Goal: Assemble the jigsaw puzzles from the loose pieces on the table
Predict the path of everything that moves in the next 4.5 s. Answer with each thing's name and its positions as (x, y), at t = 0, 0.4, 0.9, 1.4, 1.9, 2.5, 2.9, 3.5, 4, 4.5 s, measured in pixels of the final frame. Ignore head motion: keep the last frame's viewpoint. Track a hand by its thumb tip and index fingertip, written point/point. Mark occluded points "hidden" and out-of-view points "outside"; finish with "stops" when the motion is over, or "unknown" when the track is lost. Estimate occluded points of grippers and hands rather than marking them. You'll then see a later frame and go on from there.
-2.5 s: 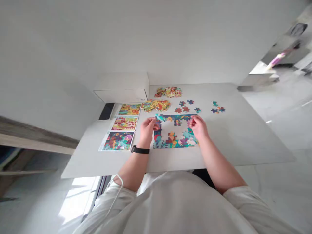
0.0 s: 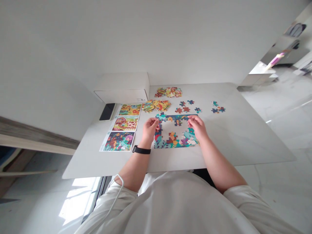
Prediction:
teal jigsaw piece: (161, 116) (171, 121) (178, 120) (194, 113) (193, 114) (187, 118) (186, 121) (186, 120) (190, 119) (190, 125)
left hand: (160, 119)/(157, 121) (169, 124)/(166, 126) (166, 122)/(164, 123) (158, 119)/(155, 118) (159, 120)/(156, 119) (160, 120)/(158, 120) (160, 120)/(158, 120) (163, 122)/(161, 121) (166, 123)/(164, 122) (166, 124)/(164, 123)
right hand: (189, 120)/(189, 118) (177, 127)/(176, 119) (179, 125)/(178, 117) (195, 118)/(197, 110) (195, 118)/(196, 111) (190, 121)/(188, 116) (188, 123)/(187, 118) (188, 123)/(186, 118) (192, 123)/(190, 116) (193, 127)/(187, 120)

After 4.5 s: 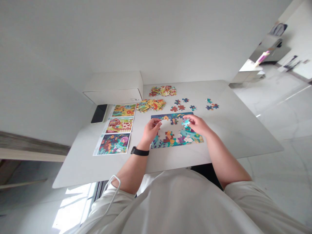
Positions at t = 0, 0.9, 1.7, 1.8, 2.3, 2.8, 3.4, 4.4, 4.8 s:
teal jigsaw piece: (186, 123) (182, 125) stops
left hand: (162, 123)/(160, 122) (162, 123)/(161, 122) (162, 124)/(162, 123) (162, 125)/(162, 123) (162, 125)/(162, 123) (162, 124)/(162, 123) (162, 123)/(159, 127) (158, 121)/(156, 120) (158, 122)/(152, 126)
right hand: (189, 124)/(182, 118) (185, 125)/(178, 124) (185, 128)/(181, 128) (185, 130)/(181, 130) (186, 130)/(181, 130) (188, 128)/(183, 127) (199, 118)/(197, 120) stops

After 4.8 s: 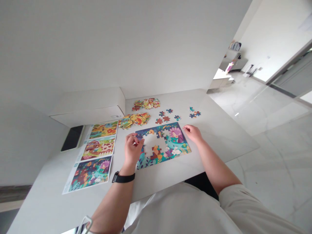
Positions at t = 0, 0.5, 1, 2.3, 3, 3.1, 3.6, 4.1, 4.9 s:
reddish-brown jigsaw piece: (159, 121) (159, 121) (159, 121) (159, 121) (159, 120) (159, 119) (153, 134) (149, 137) (152, 137)
left hand: (142, 139)/(136, 144) (141, 139)/(137, 146) (141, 139)/(137, 146) (141, 140)/(137, 146) (140, 139)/(136, 146) (140, 140)/(136, 146) (147, 139)/(145, 137) stops
right hand: (184, 129)/(182, 129) (184, 129)/(182, 128) (195, 122)/(193, 120) (175, 117)/(172, 116) (160, 125)/(159, 118) (160, 122)/(158, 118) (155, 134)/(156, 129) (157, 134)/(157, 134) (156, 137)/(157, 137)

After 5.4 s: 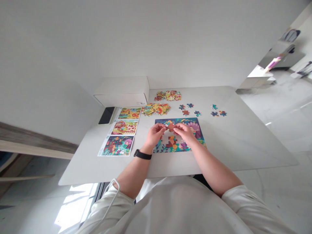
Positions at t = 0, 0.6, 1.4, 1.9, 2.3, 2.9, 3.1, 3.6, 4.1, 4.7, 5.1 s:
reddish-brown jigsaw piece: (171, 127) (172, 126) (165, 132) stops
reddish-brown jigsaw piece: (186, 112) (186, 112) (186, 112) (186, 112) (186, 112) (186, 112) (186, 112) (185, 112) (185, 109) (170, 130) (169, 130)
left hand: (167, 127)/(165, 128) (154, 121)/(153, 121) (157, 130)/(160, 128) (160, 134)/(162, 131) (161, 135)/(161, 131) (159, 128)/(160, 127) (159, 128)/(160, 127) (156, 126)/(158, 125) (157, 125)/(157, 122) (168, 129)/(166, 129) (166, 128)/(166, 129)
right hand: (173, 129)/(174, 129) (175, 127)/(175, 127) (167, 131)/(166, 131) (167, 134)/(165, 133) (166, 135)/(165, 134) (181, 123)/(179, 122) (190, 117)/(187, 117) (186, 115)/(186, 112) (186, 112)/(189, 110) (172, 129)/(174, 129) (173, 129)/(174, 129)

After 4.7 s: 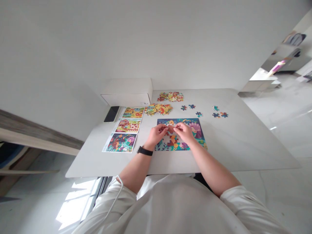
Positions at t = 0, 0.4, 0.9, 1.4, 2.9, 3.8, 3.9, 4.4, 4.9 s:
reddish-brown jigsaw piece: (171, 129) (170, 129) (171, 130) (169, 136) (166, 139) stops
left hand: (169, 128)/(168, 128) (168, 127)/(168, 129) (168, 128)/(167, 127) (167, 134)/(166, 134) (164, 137)/(163, 135) (164, 134)/(164, 132) (165, 134)/(164, 132) (163, 131)/(163, 131) (158, 122)/(155, 131)
right hand: (173, 129)/(175, 129) (175, 128)/(175, 129) (174, 129)/(175, 129) (171, 134)/(171, 134) (169, 141)/(167, 139) (169, 140)/(167, 139) (169, 139)/(167, 139) (169, 138)/(168, 139) (187, 121)/(183, 118)

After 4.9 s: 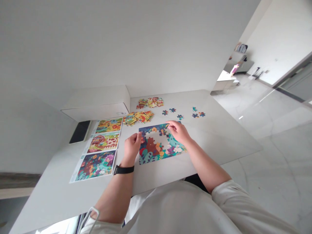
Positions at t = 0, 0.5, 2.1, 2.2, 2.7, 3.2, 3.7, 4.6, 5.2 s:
teal and white jigsaw piece: (195, 109) (195, 109) hidden (192, 104) (164, 127) (155, 137) (154, 135) (157, 131) (154, 134)
left hand: (140, 133)/(137, 143) (142, 133)/(139, 143) (142, 133)/(139, 143) (143, 133)/(140, 143) (151, 137)/(149, 140) (153, 138)/(151, 139) (150, 136)/(148, 139) (150, 135)/(149, 137) (152, 137)/(149, 138)
right hand: (169, 127)/(165, 125) (190, 125)/(188, 127) unknown

